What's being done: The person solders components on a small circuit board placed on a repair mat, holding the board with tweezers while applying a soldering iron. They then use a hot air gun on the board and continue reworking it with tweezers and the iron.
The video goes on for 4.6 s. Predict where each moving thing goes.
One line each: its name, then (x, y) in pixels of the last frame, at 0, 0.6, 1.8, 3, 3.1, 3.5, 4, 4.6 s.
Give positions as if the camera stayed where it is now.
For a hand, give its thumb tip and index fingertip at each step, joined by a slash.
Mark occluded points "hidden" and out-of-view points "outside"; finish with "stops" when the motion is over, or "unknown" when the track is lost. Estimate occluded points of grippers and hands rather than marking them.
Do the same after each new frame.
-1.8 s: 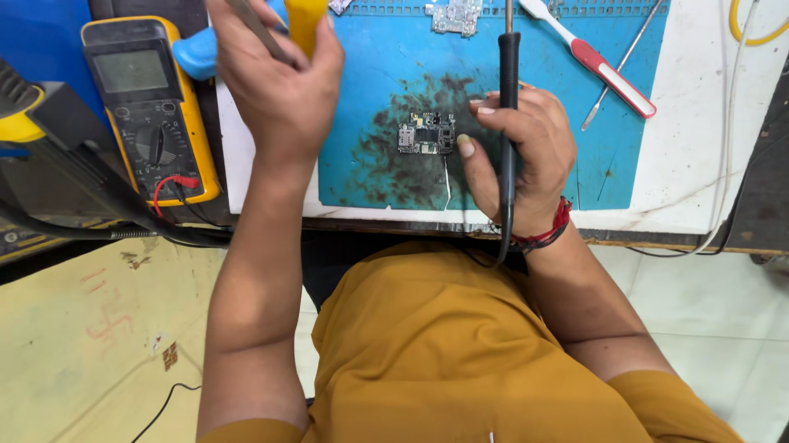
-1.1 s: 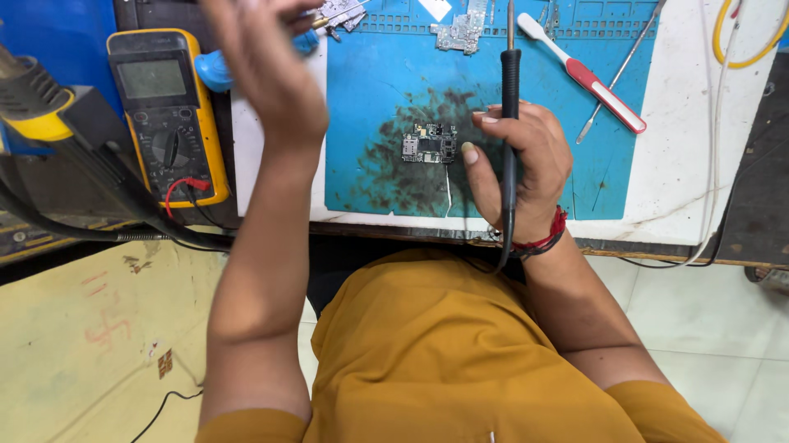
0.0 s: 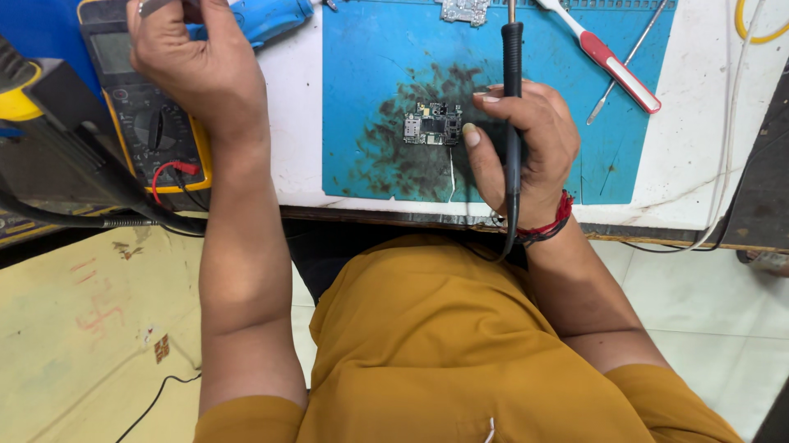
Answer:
black soldering iron: (512, 105) (511, 106) (507, 125) (527, 194) (527, 194) (521, 196) (521, 197) (511, 175)
metal tweezers: (155, 5) hidden hidden (350, 144) stops
left hand: outside/(210, 6) outside/(212, 16) outside/(192, 19) (392, 142)/(381, 133) (395, 142)/(387, 135) (393, 139)/(382, 135) (392, 139)/(381, 135) (389, 137)/(376, 130)
right hand: (473, 124)/(489, 103) (474, 124)/(487, 107) (482, 122)/(507, 95) (499, 174)/(499, 163) (497, 170)/(496, 166) (489, 173)/(490, 169) (490, 173)/(491, 171) (498, 175)/(505, 141)

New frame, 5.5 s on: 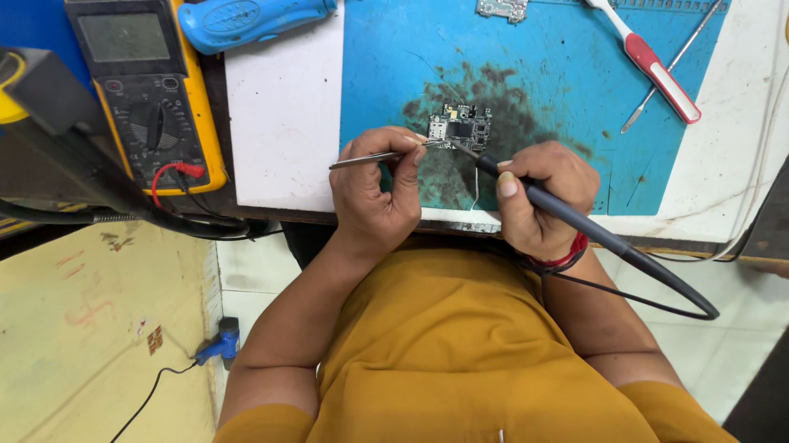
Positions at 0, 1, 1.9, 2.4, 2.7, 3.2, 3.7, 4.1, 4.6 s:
black soldering iron: (561, 209) (552, 204) stops
right hand: (506, 171)/(515, 170) (496, 164)/(505, 166) stops

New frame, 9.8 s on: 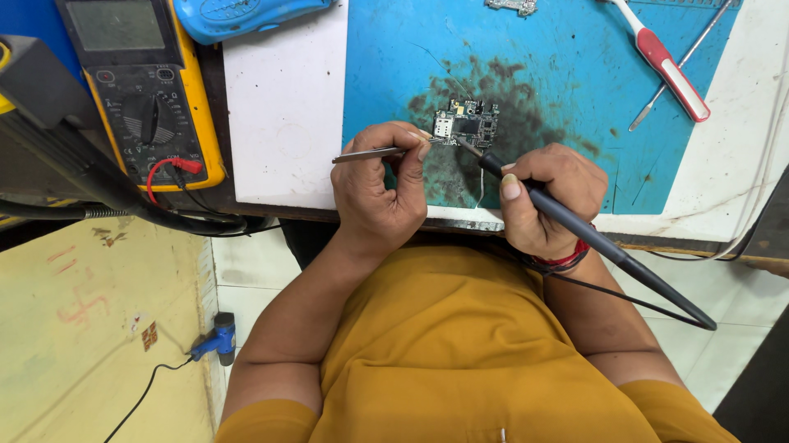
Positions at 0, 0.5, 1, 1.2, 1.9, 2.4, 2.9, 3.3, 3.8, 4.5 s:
black soldering iron: (562, 215) (561, 215) (598, 191) (622, 213) (580, 205) (577, 206) stops
right hand: (506, 170)/(521, 175) (507, 172)/(519, 176) (561, 168)/(586, 147) (556, 173)/(555, 164) (509, 164)/(523, 166) stops

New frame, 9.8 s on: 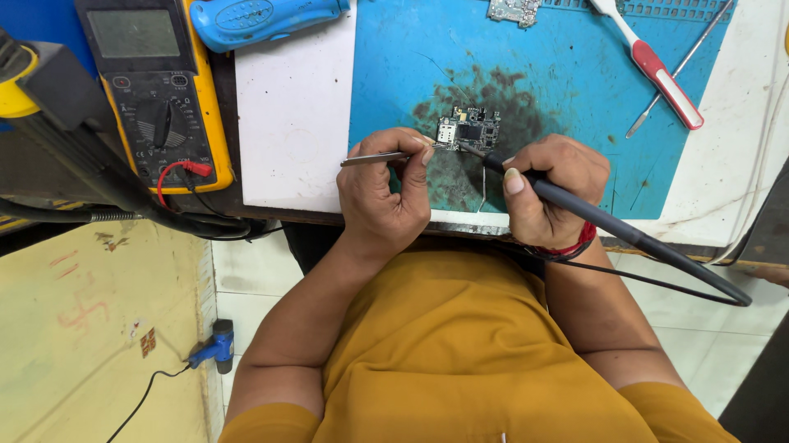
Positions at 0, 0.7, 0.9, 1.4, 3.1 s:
black soldering iron: (574, 206) (691, 182) (690, 186) (580, 166) (539, 165)
metal tweezers: (392, 156) (385, 159) (377, 167) (363, 184) hidden
left hand: (427, 146)/(417, 144) (424, 149)/(410, 145) (416, 159)/(400, 152) (406, 173)/(394, 164) outside
right hand: (509, 168)/(521, 170) (624, 167)/(751, 145) (613, 170)/(762, 159) (534, 150)/(590, 106) (482, 160)/(531, 119)

